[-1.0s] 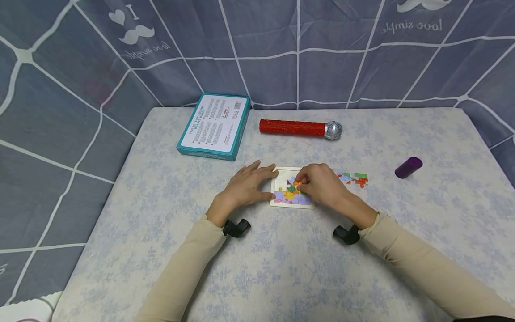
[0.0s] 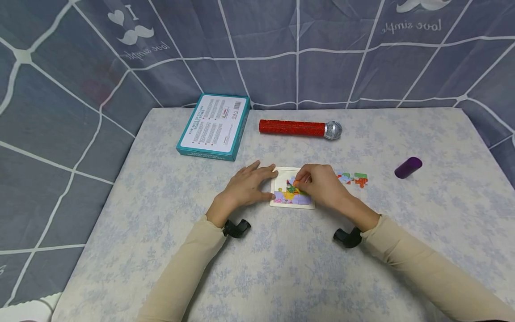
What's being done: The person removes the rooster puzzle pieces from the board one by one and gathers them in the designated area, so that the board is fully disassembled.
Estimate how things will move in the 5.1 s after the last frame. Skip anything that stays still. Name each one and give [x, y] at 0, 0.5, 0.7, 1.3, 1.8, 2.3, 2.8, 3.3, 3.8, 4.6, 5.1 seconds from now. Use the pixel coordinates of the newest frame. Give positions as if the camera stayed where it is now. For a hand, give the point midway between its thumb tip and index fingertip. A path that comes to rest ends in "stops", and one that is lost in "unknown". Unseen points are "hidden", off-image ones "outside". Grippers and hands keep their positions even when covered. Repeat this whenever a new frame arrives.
green and multicolored puzzle piece: [293, 187] [297, 185] [319, 189] [346, 195] stops
orange-red puzzle piece: hidden [303, 187] [303, 187] [303, 187] [303, 187] [303, 187] [303, 187] [303, 186] [303, 187] [344, 190] [363, 194]
right hand: [293, 185] [298, 179] [319, 181] [348, 190] [347, 193] [341, 186] [308, 187] [308, 187] [306, 185] [347, 186] [367, 192]

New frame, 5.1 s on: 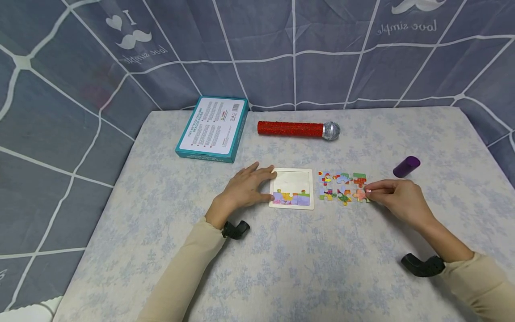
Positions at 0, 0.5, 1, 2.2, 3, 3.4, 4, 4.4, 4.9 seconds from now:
purple and pink corner puzzle piece: [278, 198] [278, 198] [278, 198] [278, 198] [278, 197] [284, 197] [325, 214] stops
right hand: [365, 191] [364, 194] [330, 187] [281, 199] [281, 197] [287, 195] [328, 210] stops

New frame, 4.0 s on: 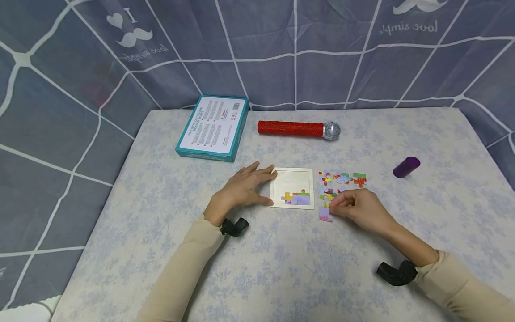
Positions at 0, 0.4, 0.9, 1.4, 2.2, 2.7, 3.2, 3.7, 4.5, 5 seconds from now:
yellow and purple puzzle piece: [291, 199] [291, 199] [291, 199] [291, 199] [290, 198] [290, 198] [290, 199] [308, 201] [347, 215] [346, 215]
right hand: [329, 210] [329, 211] [330, 210] [314, 198] [296, 200] [296, 200] [294, 198] [315, 200] [352, 213] [351, 211]

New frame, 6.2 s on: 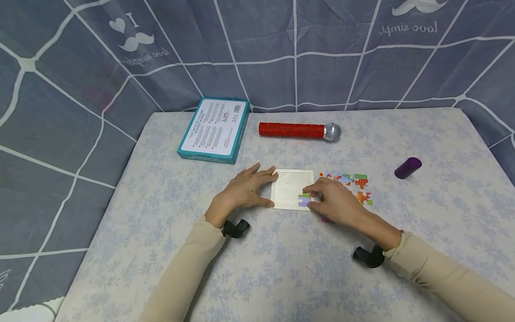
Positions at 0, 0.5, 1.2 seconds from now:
purple and green corner puzzle piece: [305, 200] [305, 200] [323, 204]
right hand: [305, 198] [305, 195] [322, 197]

